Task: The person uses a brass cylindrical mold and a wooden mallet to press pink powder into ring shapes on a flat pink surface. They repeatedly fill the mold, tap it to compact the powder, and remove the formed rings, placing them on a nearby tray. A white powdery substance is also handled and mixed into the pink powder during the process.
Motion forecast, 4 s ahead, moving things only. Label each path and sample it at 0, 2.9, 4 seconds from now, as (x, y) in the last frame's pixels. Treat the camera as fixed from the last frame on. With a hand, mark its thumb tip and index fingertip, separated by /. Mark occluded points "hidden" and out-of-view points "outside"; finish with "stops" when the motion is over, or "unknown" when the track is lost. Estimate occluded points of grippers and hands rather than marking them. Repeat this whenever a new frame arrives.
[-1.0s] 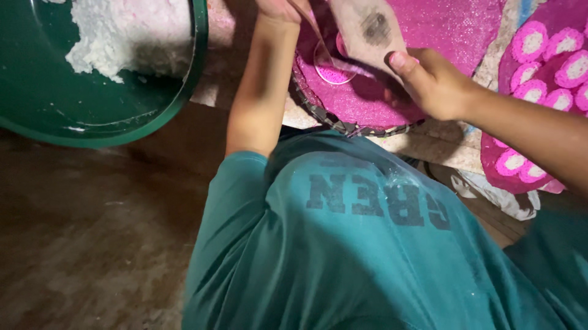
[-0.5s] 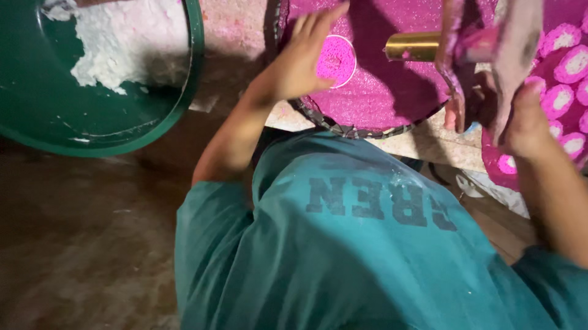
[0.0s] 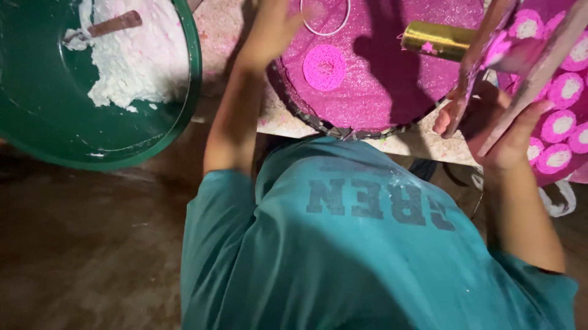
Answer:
wooden-handled brass cylinder mold: (467, 48) (337, 13) (445, 12)
wooden-handled white plunger: (537, 66) (371, 6) (488, 24)
thin white ring: (325, 11) (326, 45) outside
right hand: (553, 111)/(457, 94) (393, 17)/(399, 42) (491, 71)/(436, 63)

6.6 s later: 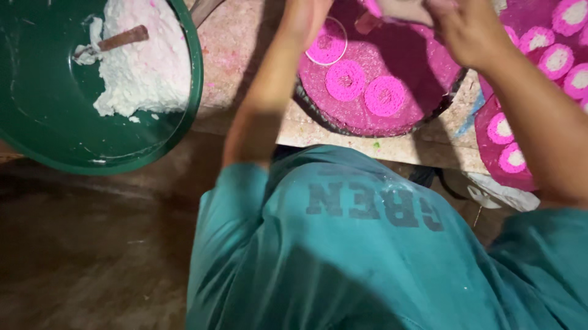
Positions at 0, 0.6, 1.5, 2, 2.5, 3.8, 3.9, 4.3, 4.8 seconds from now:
wooden-handled brass cylinder mold: (366, 16) (482, 52) (394, 265) (6, 216) outside outside outside outside outside
wooden-handled white plunger: (404, 7) (518, 52) (436, 270) (258, 206) hidden hidden hidden outside outside
thin white ring: (324, 41) (326, 48) (325, 22) stops
left hand: outside (325, 76)/(325, 18) (433, 259)/(433, 236) (165, 249)/(184, 214) outside outside outside outside outside
right hand: outside/(438, 28) (522, 94)/(479, 87) (498, 260)/(471, 219) (295, 180)/(296, 154) unknown

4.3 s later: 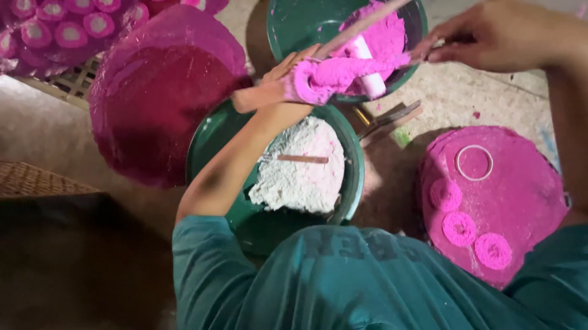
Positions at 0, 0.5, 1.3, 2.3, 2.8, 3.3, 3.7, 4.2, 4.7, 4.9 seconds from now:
wooden-handled brass cylinder mold: (303, 84) (291, 111) (321, 122) (290, 78) (297, 70) (284, 75) (236, 38) (368, 131) (423, 184) (459, 174)
wooden-handled white plunger: (360, 46) (329, 68) (379, 85) (349, 39) (335, 31) (339, 33) (385, 59) (460, 100) (480, 204) (537, 192)
wooden-handled spatula coated in pink paste: (390, 62) (386, 105) (395, 121) (333, 103) (335, 103) (347, 80) (385, 69) (383, 50) stops
left hand: (323, 84)/(319, 52) (318, 117)/(315, 86) (338, 136)/(340, 101) (296, 74)/(289, 57) (304, 68)/(289, 37) (288, 63)/(276, 32) (255, 39)/(246, 21) (375, 162)/(383, 155) (434, 222)/(449, 202) (469, 217)/(489, 198)
right hand: (428, 63)/(410, 55) (443, 128)/(431, 115) (375, 133)/(374, 125) (350, 135)/(344, 105) (351, 130)/(347, 105) (366, 108)/(359, 86) (412, 83)/(394, 72) (482, 80)/(495, 47) (476, 221)/(486, 202) (562, 250)/(526, 197)

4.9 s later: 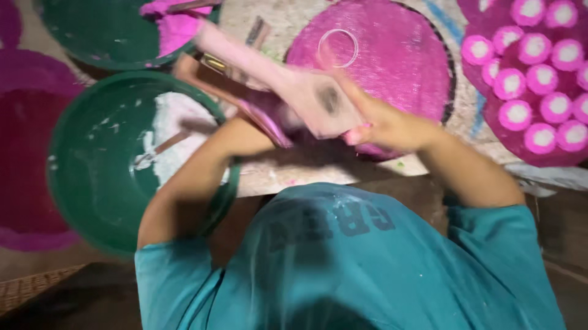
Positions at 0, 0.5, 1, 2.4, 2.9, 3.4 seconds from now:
wooden-handled brass cylinder mold: (257, 112) (486, 44) (467, 39) (357, 92) (358, 79) (370, 87)
wooden-handled white plunger: (312, 96) (558, 57) (537, 40) (379, 66) (383, 54) (395, 64)
round tray lined with pink sheets: (369, 78) (387, 75) (388, 65) (397, 68) stops
left hand: (303, 143)/(314, 113) (325, 66)/(319, 52) (351, 118)/(346, 96) unknown
right hand: (347, 144)/(317, 103) (504, 123)/(487, 88) (500, 101)/(465, 76) (415, 69)/(417, 103) (410, 68)/(424, 80) (427, 69)/(434, 98)

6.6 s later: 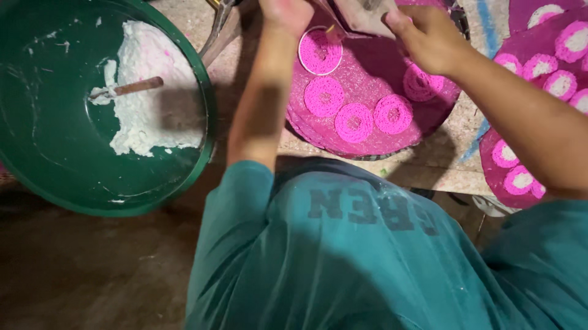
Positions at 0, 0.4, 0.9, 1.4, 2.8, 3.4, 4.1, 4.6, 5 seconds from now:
wooden-handled brass cylinder mold: (338, 20) (366, 5) (421, 13) (463, 82) outside outside outside outside outside
wooden-handled white plunger: (369, 13) (395, 8) (456, 20) (516, 68) outside outside outside outside outside
thin white ring: (321, 50) (320, 52) (321, 48) (326, 16) stops
right hand: (390, 15)/(398, 37) (415, 8)/(405, 35) (472, 54)/(426, 63) (495, 142)/(494, 120) unknown

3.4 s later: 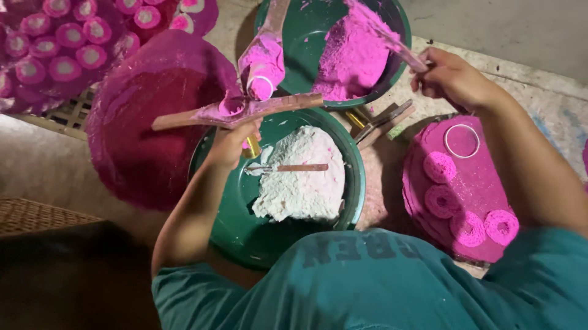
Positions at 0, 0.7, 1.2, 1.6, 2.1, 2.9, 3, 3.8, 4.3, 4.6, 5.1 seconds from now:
wooden-handled brass cylinder mold: (233, 110) (250, 102) (265, 85) (276, 107) (275, 104) (305, 110) (300, 115) (312, 88) (303, 75) (275, 60) (290, 63)
wooden-handled white plunger: (262, 60) (273, 46) (267, 32) (321, 73) (322, 66) (345, 77) (336, 82) (366, 52) (373, 46) (355, 42) (330, 37)
wooden-handled spatula coated in pink paste: (397, 46) (353, 64) (368, 77) (380, 92) (393, 108) (387, 117) (375, 121) (359, 92) (372, 90) (343, 94) (341, 115)
left hand: (255, 123)/(257, 119) (271, 115)/(275, 113) (283, 101)/(288, 98) (292, 134)/(297, 118) (286, 130)/(291, 122) (329, 117)/(318, 76) (319, 114)/(307, 81) (330, 91)/(321, 75) (324, 83)/(317, 78) (299, 74)/(291, 59) (308, 76)/(297, 48)
right hand: (421, 70)/(414, 70) (383, 81)/(367, 59) (377, 109)/(370, 87) (399, 116)/(390, 97) (424, 121)/(413, 103) (361, 124)/(345, 106) (373, 130)/(353, 109) (373, 103)/(362, 111) (385, 104)/(367, 125) (369, 122)/(359, 130) (376, 135)/(364, 108)

